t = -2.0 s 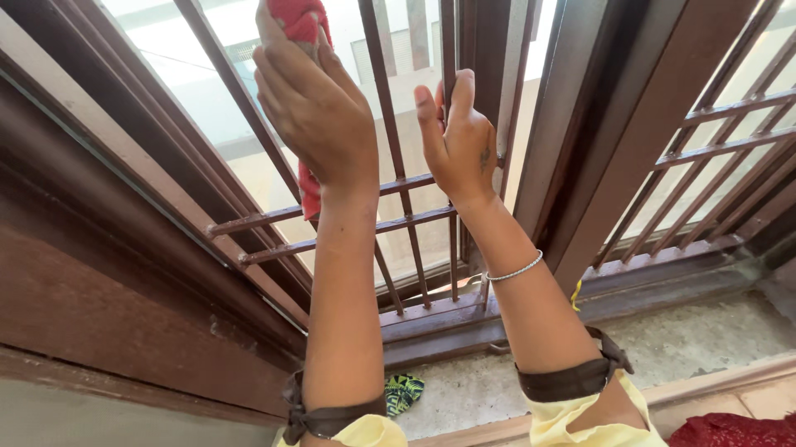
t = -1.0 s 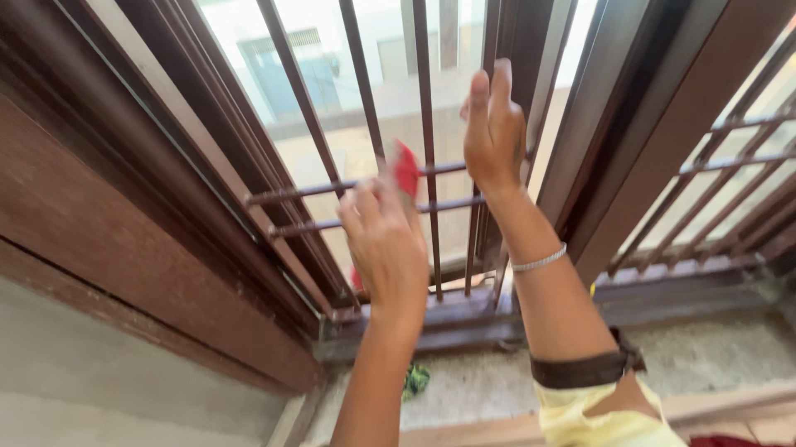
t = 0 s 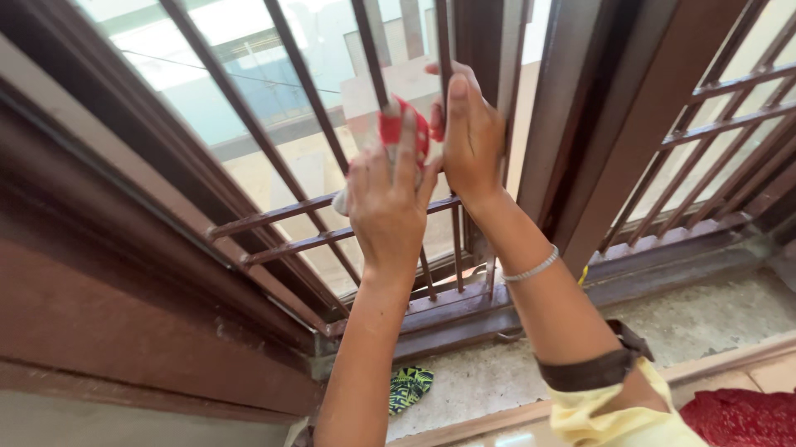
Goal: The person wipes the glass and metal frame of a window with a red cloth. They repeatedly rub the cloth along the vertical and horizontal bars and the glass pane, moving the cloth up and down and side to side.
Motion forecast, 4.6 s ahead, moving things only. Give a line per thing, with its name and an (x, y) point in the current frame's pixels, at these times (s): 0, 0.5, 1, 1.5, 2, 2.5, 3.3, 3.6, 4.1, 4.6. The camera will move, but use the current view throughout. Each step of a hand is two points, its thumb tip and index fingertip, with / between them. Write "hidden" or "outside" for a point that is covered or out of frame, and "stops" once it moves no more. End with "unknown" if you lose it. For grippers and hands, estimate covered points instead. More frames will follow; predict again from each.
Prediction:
red patterned cloth: (400, 134) (462, 265) (411, 42) (410, 56) (423, 89) (428, 178) (133, 50) (132, 64) (206, 143) (231, 183)
left hand: (435, 160)/(405, 114) (434, 274)/(465, 199) (348, 250)/(343, 226) (235, 140)/(168, 135) (237, 149)/(165, 137) (301, 233)/(238, 215) (160, 72)/(67, 49) (161, 76)/(66, 51) (223, 146)/(162, 121) (255, 204)/(222, 161)
right hand: (459, 83)/(432, 72) (466, 271)/(462, 210) (416, 15)/outside (424, 2)/outside (424, 80)/(459, 56) (421, 204)/(432, 168) (373, 108)/(472, 24) (378, 112)/(439, 46) (382, 105)/(429, 80) (385, 104)/(432, 76)

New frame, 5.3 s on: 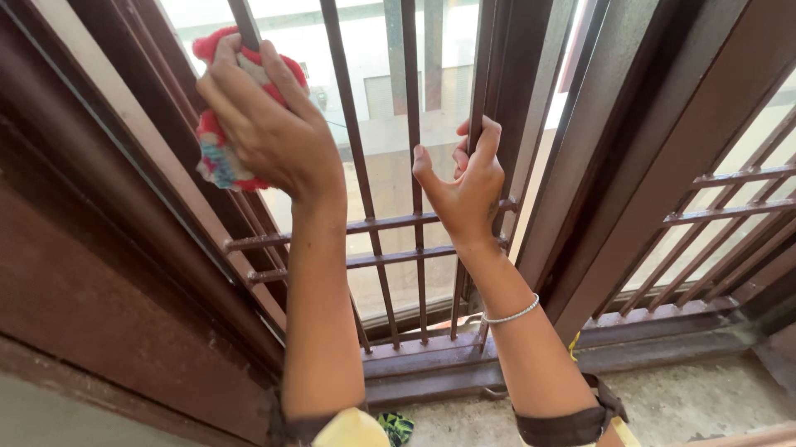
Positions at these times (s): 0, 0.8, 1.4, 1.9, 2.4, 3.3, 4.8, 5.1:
red patterned cloth: (252, 87) (275, 146) (295, 215) (365, 129) (379, 136) (382, 256) (418, 130) (416, 169)
left hand: (265, 43)/(233, 35) (296, 117)/(230, 96) (328, 190)/(287, 186) (370, 108)/(320, 76) (380, 129)/(347, 125) (395, 281)/(342, 256) (316, 149)/(311, 142) (316, 152)/(314, 148)
right hand: (419, 150)/(462, 130) (417, 147)/(460, 131) (418, 149)/(461, 132) (447, 140)/(463, 133) (453, 132)/(467, 129) (454, 245)/(493, 199) (404, 109)/(421, 98) (405, 154)/(428, 144)

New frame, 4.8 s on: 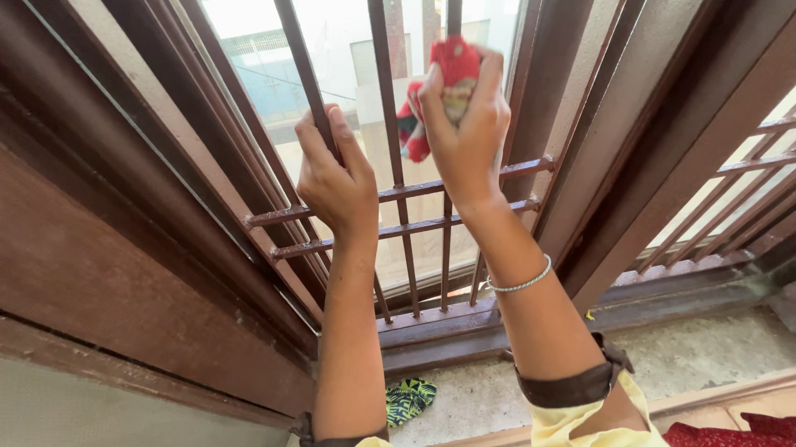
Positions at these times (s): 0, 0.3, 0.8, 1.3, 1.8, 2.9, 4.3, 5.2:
red patterned cloth: (445, 89) (441, 134) (445, 158) (580, 91) (527, 43) (454, 211) (230, 71) (335, 256)
left hand: (335, 115)/(328, 109) (335, 118)/(331, 114) (339, 121)/(330, 115) (333, 118)/(325, 116) (337, 120)/(328, 117) (369, 238)/(340, 209) (241, 54)/(190, 38) (357, 258)/(290, 234)
right hand: (431, 66)/(449, 53) (430, 117)/(454, 106) (428, 167)/(461, 147) (556, 90)/(599, 76) (504, 34)/(526, 26) (466, 222)/(472, 174) (456, 101)/(498, 95) (462, 102)/(496, 101)

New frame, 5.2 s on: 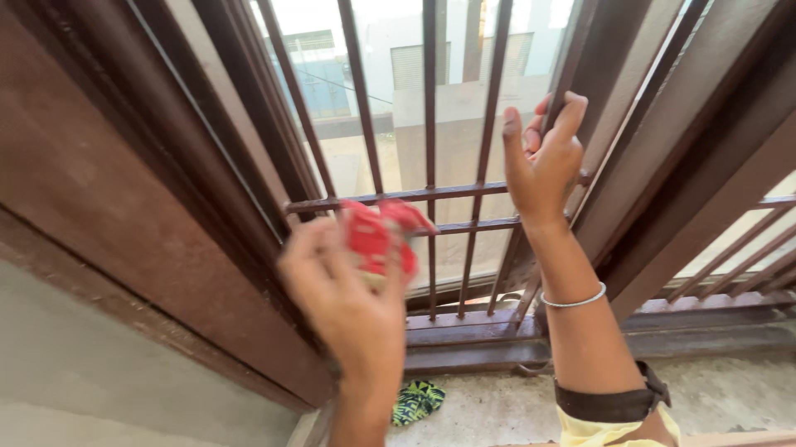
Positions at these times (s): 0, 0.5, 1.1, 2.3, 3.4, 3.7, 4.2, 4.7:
red patterned cloth: (377, 238) (369, 73) (387, 163) (446, 151) (514, 104) (511, 158) (536, 258) (546, 97)
left hand: (395, 243)/(340, 213) (384, 81)/(343, 55) (399, 171)/(349, 155) (461, 160)/(423, 141) (523, 109)/(477, 81) (513, 176)/(482, 142) (534, 297)/(512, 257) (466, 297)/(451, 278)
right hand: (509, 107)/(541, 108) (516, 103)/(552, 102) (516, 109)/(547, 106) (520, 115)/(550, 108) (561, 110)/(536, 98) (563, 105)/(525, 95) (558, 263)/(542, 225) (519, 48)/(611, 3)

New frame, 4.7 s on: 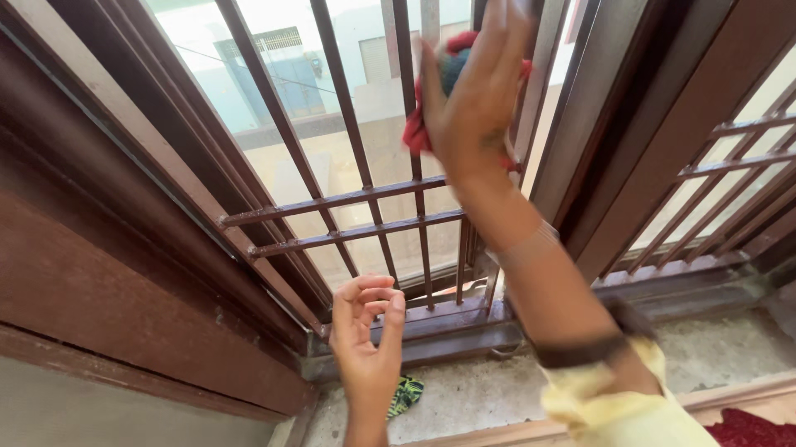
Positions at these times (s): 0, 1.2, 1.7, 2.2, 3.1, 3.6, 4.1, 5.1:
red patterned cloth: (448, 87) (436, 200) (267, 252) (163, 99) (243, 206) (246, 221) (220, 72) (255, 57)
left hand: (400, 299)/(383, 281) (439, 231)/(408, 209) (196, 247)/(170, 239) (145, 37)/(105, 15) (265, 204)/(244, 198) (261, 225)/(242, 208) (245, 22)/(162, 12) (247, 56)/(259, 48)
right hand: (414, 39)/outside (462, 192)/(465, 147) (371, 230)/(403, 205) (418, 95)/(489, 49) (436, 99)/(455, 96) (439, 99)/(464, 86) (433, 100)/(468, 77) (433, 97)/(466, 79)

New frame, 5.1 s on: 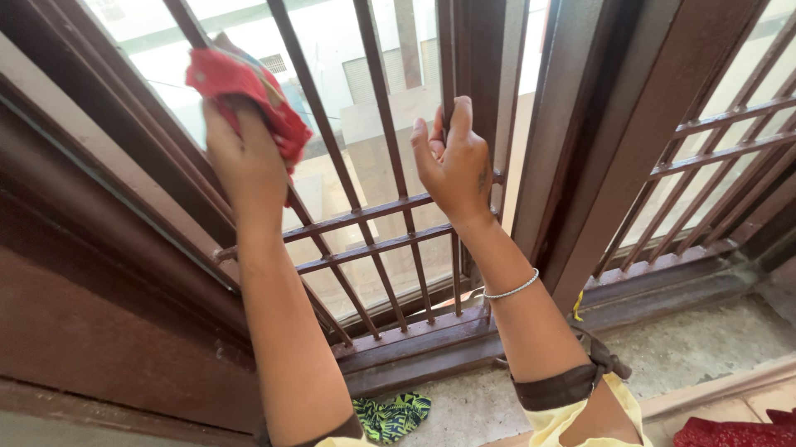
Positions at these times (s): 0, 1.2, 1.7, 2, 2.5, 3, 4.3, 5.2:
red patterned cloth: (249, 97) (315, 133) (334, 178) (330, 195) (325, 212) (385, 105) (429, 277) (423, 96)
left hand: (241, 98)/(252, 89) (343, 96)/(302, 90) (365, 155)/(340, 160) (369, 195)/(340, 185) (366, 238)/(349, 217) (401, 120)/(350, 103) (418, 275)/(412, 238) (348, 114)/(310, 102)
right hand: (419, 120)/(449, 102) (421, 122)/(446, 115) (426, 117)/(447, 117) (433, 114)/(454, 99) (438, 116)/(451, 103) (465, 107)/(440, 130) (458, 164)/(452, 131) (421, 43)/(462, 6)

